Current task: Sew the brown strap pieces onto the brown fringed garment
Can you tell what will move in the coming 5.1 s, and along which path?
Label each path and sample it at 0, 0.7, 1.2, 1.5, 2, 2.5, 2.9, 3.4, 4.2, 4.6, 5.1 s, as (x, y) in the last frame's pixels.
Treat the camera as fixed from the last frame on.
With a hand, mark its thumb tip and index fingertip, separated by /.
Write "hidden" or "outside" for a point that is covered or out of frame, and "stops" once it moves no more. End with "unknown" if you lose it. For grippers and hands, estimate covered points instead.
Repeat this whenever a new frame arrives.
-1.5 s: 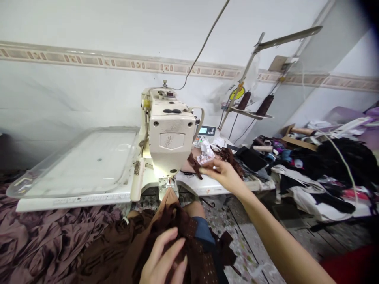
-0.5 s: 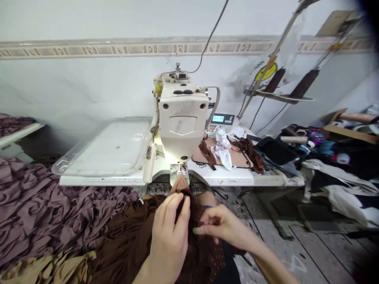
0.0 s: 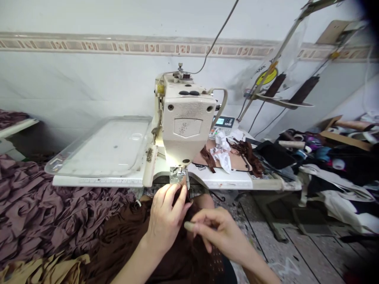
brown garment: (181, 252) (183, 246) (184, 248) (185, 248) (180, 243) (177, 245) (180, 256) (187, 248) (180, 250) (170, 240) (171, 252)
brown strap: (192, 234) (189, 199) (189, 208) (190, 208) (184, 193) (191, 190) (192, 198) (188, 185) (191, 175) (198, 182) (217, 213)
left hand: (183, 200)/(186, 187) (177, 198)/(188, 187) (178, 196)/(187, 184) (182, 193)/(186, 181) (172, 195)/(174, 184) (178, 196)/(175, 202) (188, 210)/(191, 202) (183, 207)/(191, 190) (168, 208)/(175, 191) (144, 234)/(141, 236) (146, 204)/(147, 205)
right hand: (185, 228)/(189, 235) (190, 188)/(188, 196) (191, 196)/(188, 205) (192, 192)/(189, 202) (194, 196)/(193, 208) (186, 197)/(190, 185) (189, 187)/(191, 189) (186, 169)/(185, 169) (192, 172)/(189, 174) (201, 200)/(200, 202) (214, 218)/(224, 225)

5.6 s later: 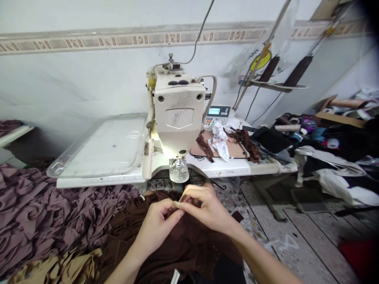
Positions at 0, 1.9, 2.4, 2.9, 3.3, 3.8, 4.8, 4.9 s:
brown garment: (181, 248) hidden (176, 224) (189, 235) (189, 237) (186, 233) (188, 230) (188, 228)
brown strap: hidden (218, 143) (217, 230) (197, 238) (190, 208) (188, 184) (191, 191) (190, 187)
right hand: (176, 201)/(182, 209) (221, 143)/(220, 143) (213, 224)/(212, 217) (189, 218)/(195, 222) (188, 185)/(190, 191) (186, 171)/(188, 176) (197, 185)/(195, 192) (198, 185)/(197, 192)

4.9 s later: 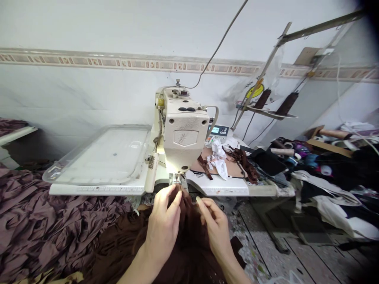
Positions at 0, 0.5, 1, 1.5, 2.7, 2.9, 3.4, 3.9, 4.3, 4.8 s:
brown garment: (187, 248) (179, 249) (181, 262) (187, 253) (167, 258) (165, 254) (173, 258) (186, 267) (181, 258) (180, 258)
brown strap: (189, 204) (187, 200) (188, 203) (183, 188) (193, 197) (194, 195) (207, 242) (183, 223) (182, 206) (185, 204)
left hand: (175, 204)/(184, 190) (177, 200)/(175, 201) (185, 224)/(187, 209) (179, 213)/(185, 197) (139, 215)/(143, 214) (138, 206)/(139, 205) (163, 219)/(169, 210) (188, 247)/(189, 247) (178, 218)/(182, 215) (179, 210)/(185, 200)
right hand: (198, 202)/(196, 209) (183, 209)/(192, 205) (189, 194)/(190, 196) (185, 176)/(183, 177) (194, 202)/(191, 205) (187, 211)/(193, 214) (203, 262)/(204, 252) (180, 224)/(187, 235) (182, 199)/(183, 205) (182, 193)/(176, 192)

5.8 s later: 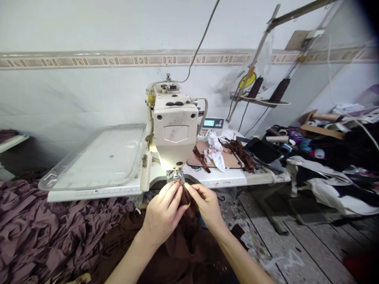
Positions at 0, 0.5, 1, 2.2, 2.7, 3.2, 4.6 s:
brown garment: (184, 246) (181, 252) (177, 250) (186, 252) (191, 251) (176, 263) (183, 257)
left hand: (184, 204)/(186, 186) (182, 202)/(183, 183) (157, 222)/(162, 218) (189, 220)/(191, 222) (188, 235)/(188, 222) (174, 230)/(169, 225) (182, 228)/(175, 205)
right hand: (187, 187)/(185, 192) (190, 186)/(186, 193) (194, 231)/(192, 224) (205, 241)/(205, 236) (226, 211)/(213, 207) (186, 206)/(178, 198) (186, 215)/(187, 223)

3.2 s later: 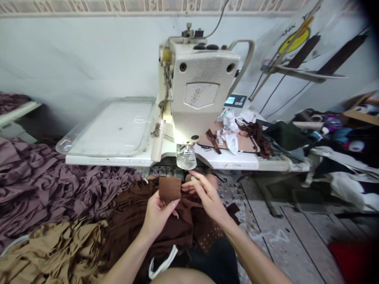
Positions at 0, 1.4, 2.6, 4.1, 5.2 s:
brown garment: (181, 225) (189, 222) (197, 215) (199, 216) (186, 213)
left hand: (180, 199)/(176, 195) (189, 198)/(183, 178) (191, 181)/(195, 172) (197, 179)/(199, 167) (174, 166)/(173, 158)
right hand: (194, 180)/(186, 173) (195, 187)/(194, 195) (197, 170)/(188, 161) (191, 155)/(192, 158) (199, 192)/(203, 192)

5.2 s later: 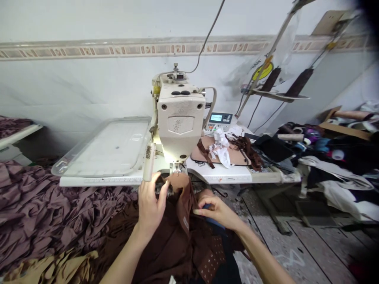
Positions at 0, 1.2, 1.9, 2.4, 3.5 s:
brown garment: (181, 235) (191, 247) (183, 241) (189, 235) (192, 219)
left hand: (167, 184)/(166, 176) (190, 222)/(190, 213) (181, 199)/(190, 185) (183, 193)/(185, 178) (182, 229)/(189, 213)
right hand: (194, 211)/(198, 211) (193, 207)/(194, 197) (183, 175)/(185, 177) (185, 165)/(188, 165) (217, 213)/(213, 207)

